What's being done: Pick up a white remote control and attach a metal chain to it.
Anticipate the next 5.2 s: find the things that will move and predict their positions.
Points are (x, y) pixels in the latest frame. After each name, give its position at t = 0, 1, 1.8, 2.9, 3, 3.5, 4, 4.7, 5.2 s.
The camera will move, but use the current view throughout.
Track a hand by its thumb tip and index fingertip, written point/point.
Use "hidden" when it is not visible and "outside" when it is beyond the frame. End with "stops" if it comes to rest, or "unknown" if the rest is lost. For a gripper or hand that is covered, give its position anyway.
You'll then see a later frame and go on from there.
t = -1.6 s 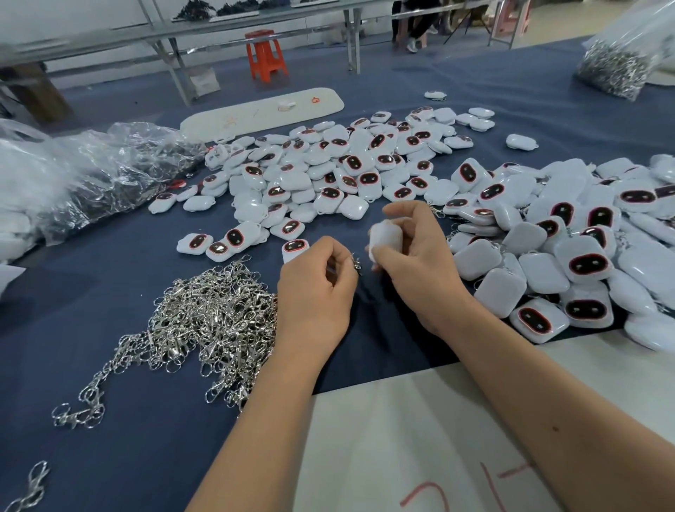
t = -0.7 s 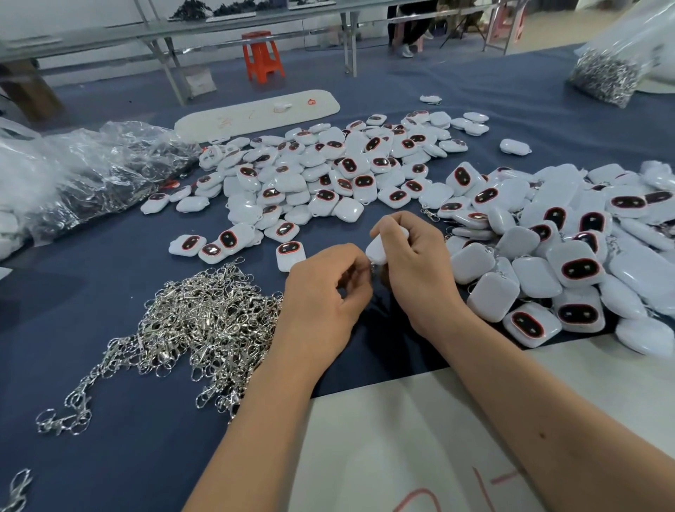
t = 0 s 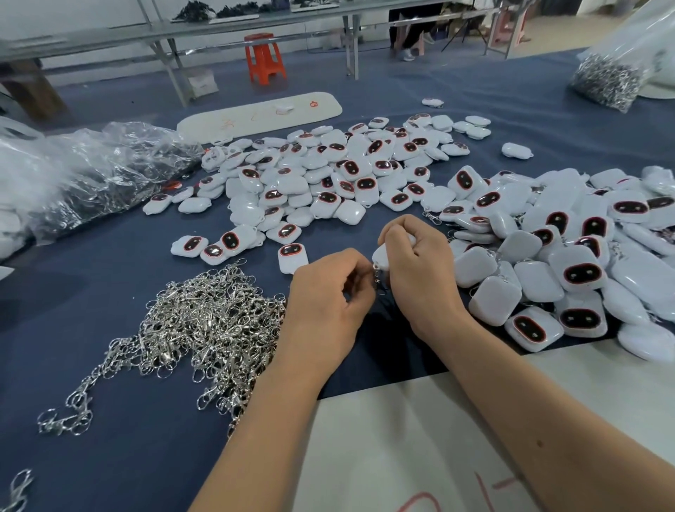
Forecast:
white remote control: (388, 254) (384, 249) (358, 243) (359, 237) (360, 237) (363, 239) (361, 239) (356, 242) (356, 237)
metal chain clasp: (377, 277) (368, 263) (340, 254) (335, 260) (339, 261) (343, 274) (347, 263) (337, 270) (344, 264)
left hand: (365, 279)/(371, 283) (364, 267)/(368, 260) (325, 244)/(330, 240) (323, 248)/(329, 242) (325, 247)/(329, 243) (331, 261)/(338, 256) (338, 256)/(338, 249) (325, 257)/(328, 250) (331, 253)/(331, 242)
right hand: (395, 234)/(385, 248) (393, 228)/(380, 240) (363, 232)/(364, 231) (349, 250)/(355, 239) (348, 248)/(349, 233) (346, 250)/(348, 237) (355, 239)/(349, 239) (350, 240)/(343, 238) (355, 235)/(348, 235)

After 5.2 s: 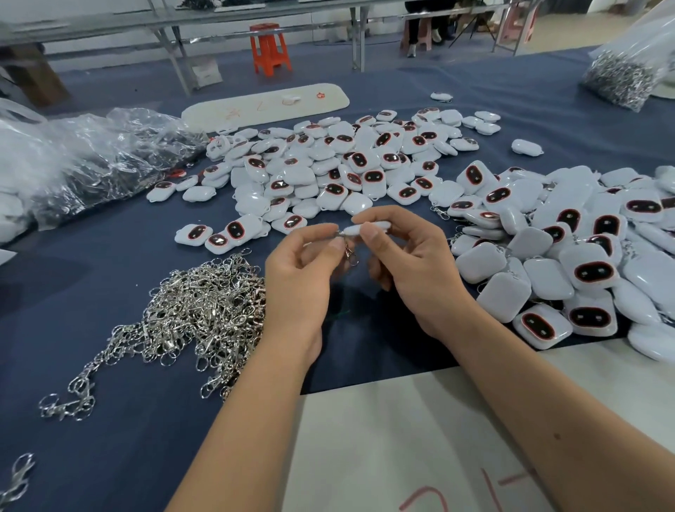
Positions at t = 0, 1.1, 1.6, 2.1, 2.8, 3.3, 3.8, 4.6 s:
white remote control: (365, 228) (369, 237) (364, 229) (366, 229) (440, 233) (447, 237) stops
metal chain clasp: (351, 255) (350, 262) (336, 240) (317, 247) (409, 222) stops
white remote control: (296, 244) (296, 244) hidden hidden (324, 261) (353, 255) (364, 244) (390, 273)
left hand: (338, 244)/(338, 233) (342, 258)/(345, 267) (327, 241)/(338, 238) (331, 247)/(335, 241) (336, 267)/(328, 243) (321, 230)/(329, 249) (322, 272)/(296, 282) (344, 249)/(349, 247)
right hand: (363, 226)/(356, 226) (356, 239)/(352, 225) (358, 233)/(357, 220) (360, 229)/(358, 215) (419, 225)/(421, 200) (346, 259)/(349, 249) (357, 244)/(371, 246) (351, 249)/(353, 253)

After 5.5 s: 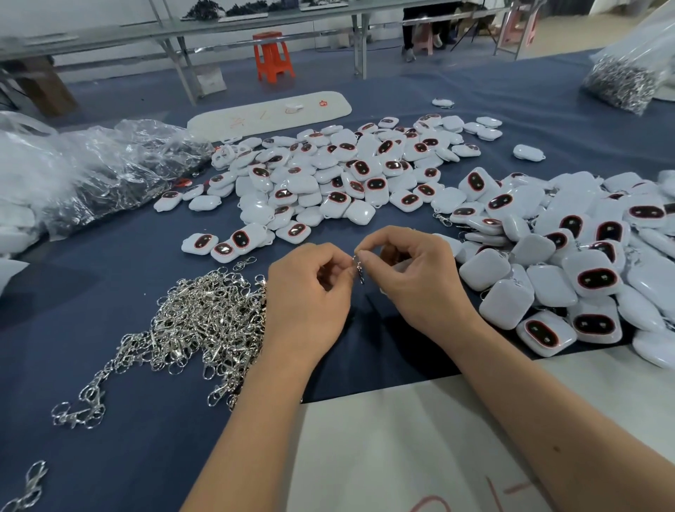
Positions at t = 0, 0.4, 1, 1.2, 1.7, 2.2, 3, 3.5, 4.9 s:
white remote control: (395, 278) (396, 274) (391, 284) (395, 286) (396, 288) (394, 290) (397, 287) (394, 284) (383, 296)
metal chain clasp: (360, 269) (354, 264) (355, 251) (360, 251) (357, 257) (359, 267) (362, 260) (351, 267) (354, 265)
left hand: (350, 268)/(355, 270) (350, 262)/(354, 261) (351, 257)/(353, 261) (355, 256)/(357, 260) (353, 255)/(355, 255) (349, 259)/(357, 262) (348, 253)/(359, 253) (341, 256)/(353, 263) (341, 245)/(347, 253)

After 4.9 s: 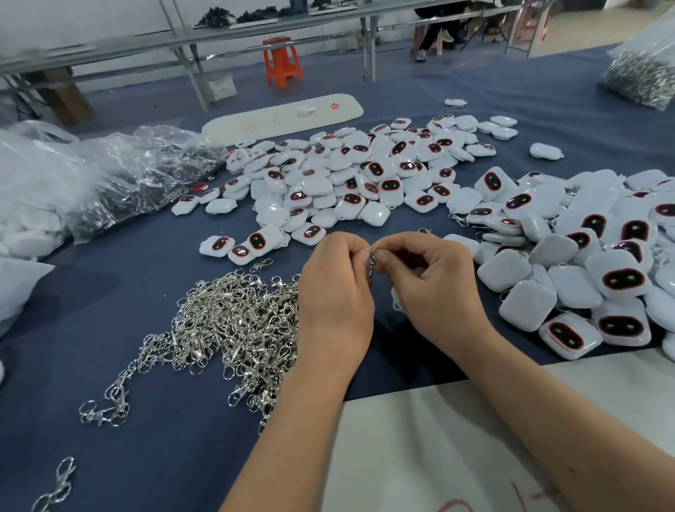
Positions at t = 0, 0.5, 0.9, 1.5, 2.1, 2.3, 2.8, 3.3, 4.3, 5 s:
white remote control: (401, 297) (398, 299) (410, 259) (400, 264) (403, 264) (406, 260) (404, 260) (398, 255) (388, 245) (386, 241)
metal chain clasp: (371, 266) (366, 262) (384, 280) (380, 282) (383, 283) (387, 279) (391, 277) (384, 273) (361, 271) (361, 268)
left hand: (358, 246)/(364, 254) (347, 256)/(358, 262) (363, 271)/(374, 279) (366, 273)/(373, 280) (363, 277)/(374, 276) (369, 270)/(376, 270) (382, 277)/(387, 267) (373, 260)/(374, 261) (356, 252)/(352, 246) (354, 256)/(360, 247)
right hand: (379, 254)/(371, 258) (376, 249)/(372, 256) (403, 241)/(408, 231) (390, 255)/(381, 255) (389, 259)/(382, 259) (394, 253)/(386, 252) (398, 251)/(391, 250) (391, 242)/(386, 244) (383, 254)/(378, 232) (390, 237)/(381, 227)

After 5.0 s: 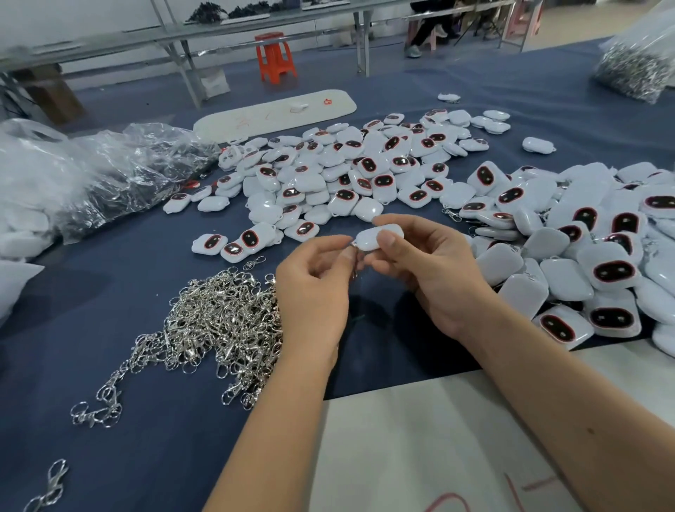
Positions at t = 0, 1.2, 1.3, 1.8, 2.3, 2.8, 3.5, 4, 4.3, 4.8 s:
metal chain clasp: (354, 264) (349, 248) (349, 243) (350, 255) (331, 243) (355, 250) (364, 254) (367, 258) (370, 264) (370, 266)
left hand: (348, 253)/(353, 244) (344, 246)/(349, 239) (346, 246)/(352, 241) (343, 250)/(346, 257) (345, 242)/(351, 240) (318, 254)/(327, 246) (346, 257)/(354, 239) (363, 272)/(358, 268) (369, 260)/(363, 254) (357, 263)/(364, 269)
right hand: (383, 233)/(374, 223) (385, 235)/(373, 219) (384, 236)/(373, 217) (377, 241)/(371, 227) (386, 233)/(370, 221) (380, 243)/(371, 221) (390, 234)/(375, 218) (394, 223)/(380, 221) (392, 223)/(384, 221) (376, 231)/(379, 228)

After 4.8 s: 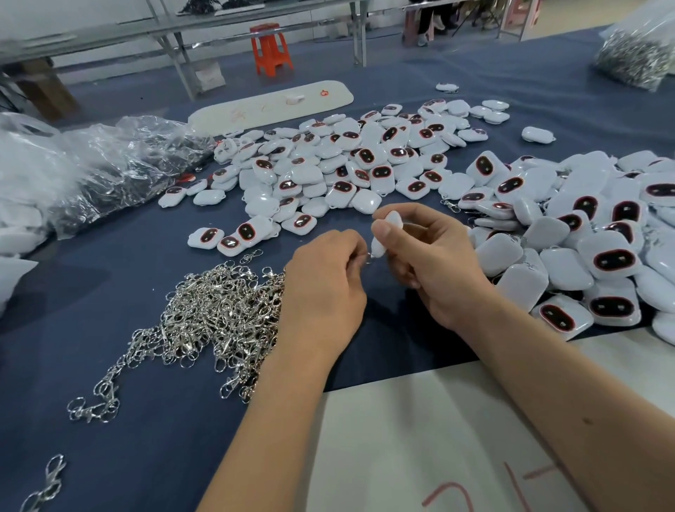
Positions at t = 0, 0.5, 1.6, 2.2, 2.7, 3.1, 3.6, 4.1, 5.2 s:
white remote control: (386, 233) (428, 205) (416, 229) hidden hidden hidden hidden hidden hidden
metal chain clasp: (368, 258) (410, 243) hidden hidden hidden hidden hidden hidden hidden
white remote control: (299, 223) (299, 223) (356, 256) (394, 257) (402, 246) (420, 232) (409, 243) (409, 243) (402, 251)
metal chain clasp: hidden hidden hidden hidden (364, 238) (372, 236) (368, 249) (366, 256) (362, 249)
left hand: (355, 254)/(362, 261) (333, 258)/(324, 247) (302, 270)/(298, 256) (348, 240)/(343, 234) (351, 234)/(351, 230) (354, 274)/(357, 274) (363, 253)/(366, 249) (358, 251)/(362, 255) (353, 252)/(360, 255)
right hand: (374, 222)/(377, 219) (411, 200)/(444, 185) (352, 266)/(341, 225) (357, 258)/(349, 250) (362, 245)/(364, 251) (381, 231)/(385, 232) (371, 248)/(376, 227) (370, 241)/(370, 229) (370, 250)/(358, 248)

